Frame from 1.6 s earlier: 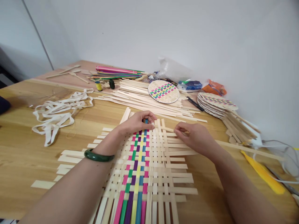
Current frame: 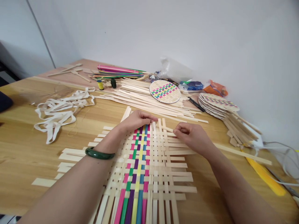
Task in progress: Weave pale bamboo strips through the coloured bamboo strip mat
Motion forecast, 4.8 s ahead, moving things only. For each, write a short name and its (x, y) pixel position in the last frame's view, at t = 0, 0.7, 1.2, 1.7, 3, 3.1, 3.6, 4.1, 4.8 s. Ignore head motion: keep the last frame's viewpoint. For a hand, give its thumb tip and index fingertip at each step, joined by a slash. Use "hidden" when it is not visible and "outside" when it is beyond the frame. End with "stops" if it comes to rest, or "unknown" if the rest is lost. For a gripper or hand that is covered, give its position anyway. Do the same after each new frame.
long pale bamboo strip: (216, 145) (209, 145) (204, 136) (196, 133) (191, 132) stops
left hand: (150, 123)/(157, 121) (151, 123)/(158, 122) (152, 123)/(158, 122) (151, 124)/(159, 123) (154, 126)/(159, 121) stops
right hand: (175, 131)/(177, 137) (175, 131)/(175, 137) (177, 128)/(172, 129) (172, 128)/(168, 129) (172, 128)/(167, 128) (172, 128)/(167, 128) stops

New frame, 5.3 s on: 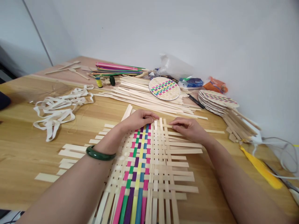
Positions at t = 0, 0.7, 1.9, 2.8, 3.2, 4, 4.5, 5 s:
long pale bamboo strip: (190, 129) (191, 131) (189, 130) (185, 121) (183, 121) (185, 120) (185, 120) (190, 116)
left hand: (155, 120)/(159, 120) (153, 112)/(157, 112) (149, 115)/(156, 118) (145, 116)/(151, 111) (143, 116)/(148, 110) (141, 121)/(145, 118) (142, 122)/(146, 117) (140, 119)/(146, 115)
right hand: (173, 126)/(169, 126) (172, 127)/(171, 129) (172, 126)/(170, 128) (169, 120)/(163, 121) (169, 120)/(163, 120) (169, 119)/(165, 121) stops

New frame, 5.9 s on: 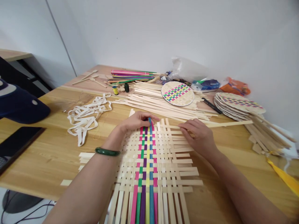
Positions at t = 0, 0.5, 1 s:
long pale bamboo strip: (206, 126) (197, 132) (193, 133)
left hand: (153, 127)/(159, 122) (151, 124)/(160, 121) (158, 123)/(158, 119)
right hand: (182, 128)/(178, 128) (176, 129)/(172, 129) (177, 131)/(173, 130)

